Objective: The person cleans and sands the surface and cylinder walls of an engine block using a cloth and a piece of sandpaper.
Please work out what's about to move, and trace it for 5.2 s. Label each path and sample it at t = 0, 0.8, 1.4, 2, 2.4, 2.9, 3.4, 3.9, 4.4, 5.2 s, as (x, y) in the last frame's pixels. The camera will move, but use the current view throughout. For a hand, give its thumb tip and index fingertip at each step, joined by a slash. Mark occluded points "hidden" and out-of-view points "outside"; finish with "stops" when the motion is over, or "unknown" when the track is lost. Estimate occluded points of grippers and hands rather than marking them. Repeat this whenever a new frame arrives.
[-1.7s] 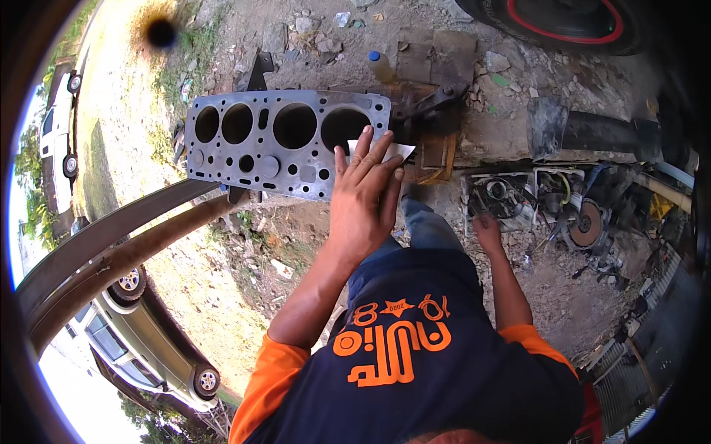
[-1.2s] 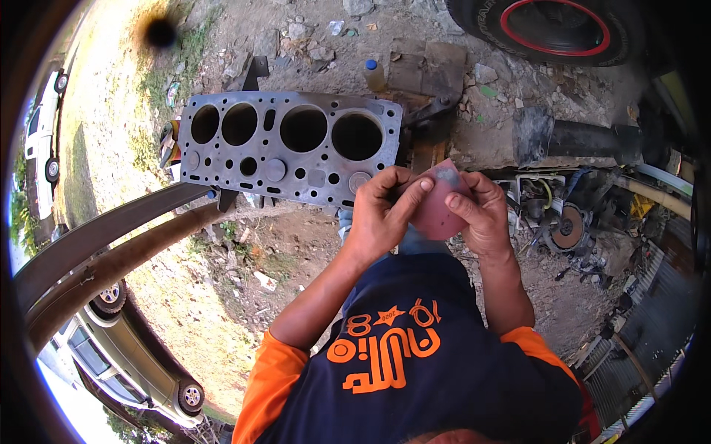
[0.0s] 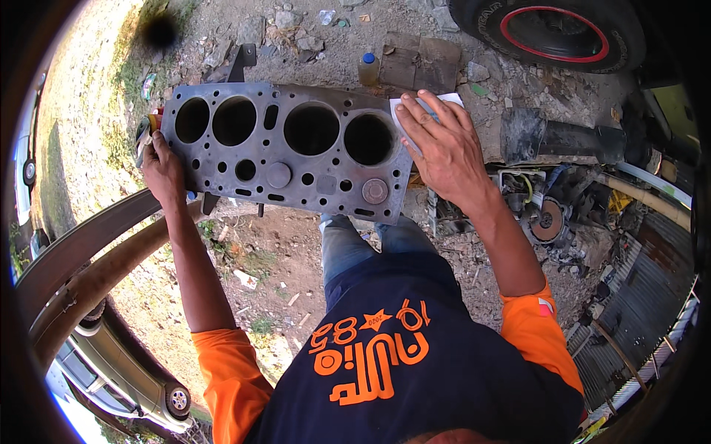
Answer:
reddish sandpaper with white backing: (425, 119) (402, 110) (397, 106) (402, 105) (416, 113) (406, 107) (425, 122) (421, 117) (402, 104) (414, 100)
right hand: (411, 142)/(402, 110) (399, 134)/(379, 104) (398, 134)/(379, 102) (392, 128)/(375, 98) (402, 142)/(392, 109) (400, 136)/(388, 104) (408, 145)/(398, 114) (403, 145)/(394, 115) (389, 130)/(376, 100) (401, 126)/(389, 95)

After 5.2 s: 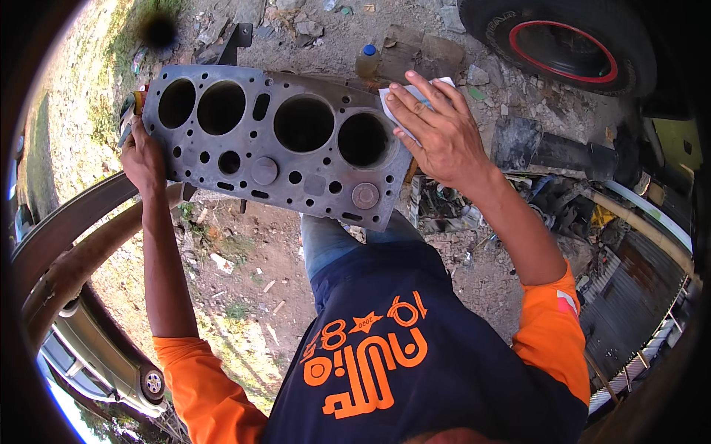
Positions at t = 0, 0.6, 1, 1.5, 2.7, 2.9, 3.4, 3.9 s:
reddish sandpaper with white backing: (417, 107) (448, 112) (442, 113) (441, 110) (418, 101) (433, 107) (436, 109) (410, 98)
right hand: (399, 132)/(391, 98) (435, 123)/(420, 94) (424, 151)/(403, 115) (421, 139)/(395, 108) (409, 128)/(379, 108) (423, 135)/(395, 117) (425, 136)/(398, 119) (406, 127)/(376, 111)

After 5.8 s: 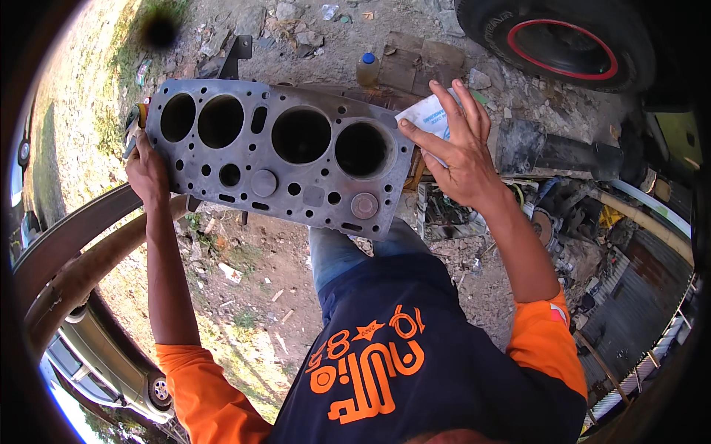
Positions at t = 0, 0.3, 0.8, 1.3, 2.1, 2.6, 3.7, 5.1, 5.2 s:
reddish sandpaper with white backing: (437, 121) (438, 122) (428, 131) (423, 119) (433, 126) (431, 118) (438, 119) (419, 116) (420, 117)
right hand: (418, 144)/(397, 122) (422, 144)/(402, 123) (409, 158)/(392, 128) (405, 141)/(392, 108) (413, 147)/(402, 116) (418, 147)/(402, 119) (410, 150)/(399, 123) (392, 143)/(375, 109) (393, 147)/(378, 113)

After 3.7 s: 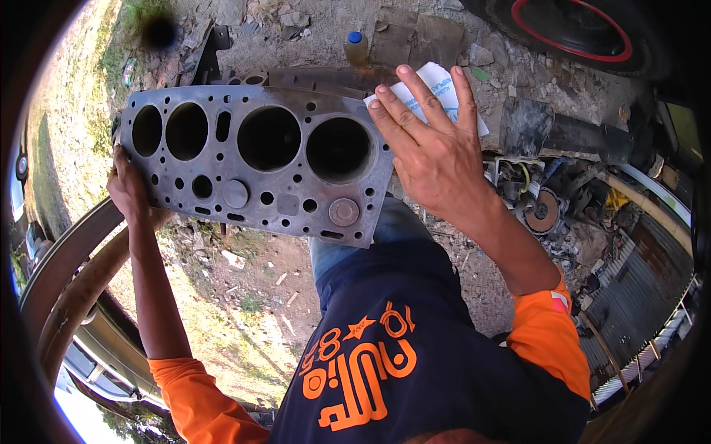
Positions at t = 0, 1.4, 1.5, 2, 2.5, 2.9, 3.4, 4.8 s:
reddish sandpaper with white backing: (429, 108) (406, 105) (407, 106) (403, 103) (413, 115) (403, 101) (408, 106) (408, 96)
right hand: (398, 144)/(383, 113) (376, 137)/(354, 99) (378, 141)/(358, 104) (367, 141)/(356, 104) (375, 148)/(363, 110) (364, 132)/(352, 95) (370, 139)/(355, 100) (382, 136)/(364, 102)

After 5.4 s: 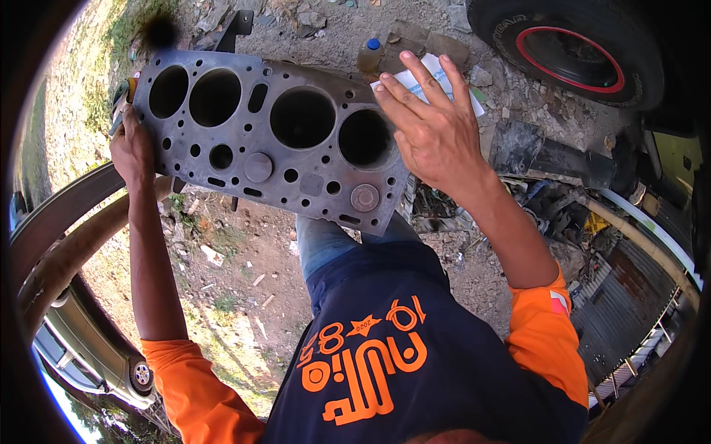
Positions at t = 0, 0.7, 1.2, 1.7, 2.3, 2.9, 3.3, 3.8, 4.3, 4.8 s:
reddish sandpaper with white backing: (429, 95) (435, 115) (445, 123) (427, 97) (429, 104) (448, 121) (426, 99) (443, 120) (426, 110) (439, 115)
right hand: (398, 125)/(382, 93) (407, 144)/(393, 112) (417, 151)/(401, 121) (406, 128)/(388, 95) (394, 137)/(384, 101) (419, 152)/(402, 118) (399, 134)/(382, 98) (410, 150)/(397, 116) (388, 139)/(383, 101) (404, 141)/(395, 105)

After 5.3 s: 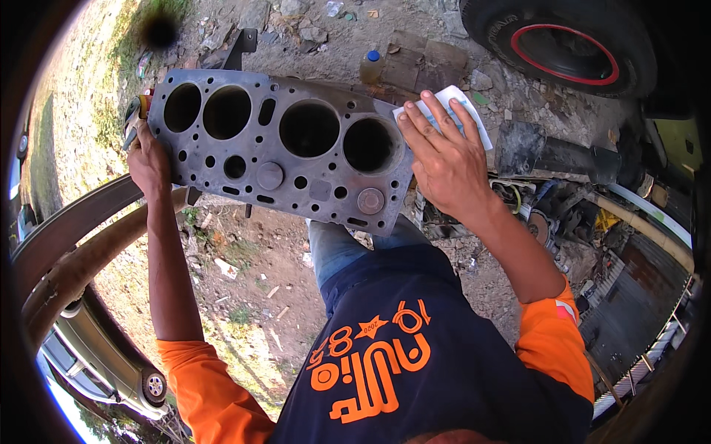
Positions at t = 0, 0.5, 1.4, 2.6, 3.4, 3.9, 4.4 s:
reddish sandpaper with white backing: (444, 125) (443, 113) (442, 114) (443, 113) (445, 125) (429, 105) (451, 130)
right hand: (418, 155)/(406, 120) (421, 144)/(407, 108) (420, 143)/(401, 112) (421, 146)/(400, 118) (425, 152)/(405, 126) (412, 138)/(391, 109) (424, 155)/(413, 125)

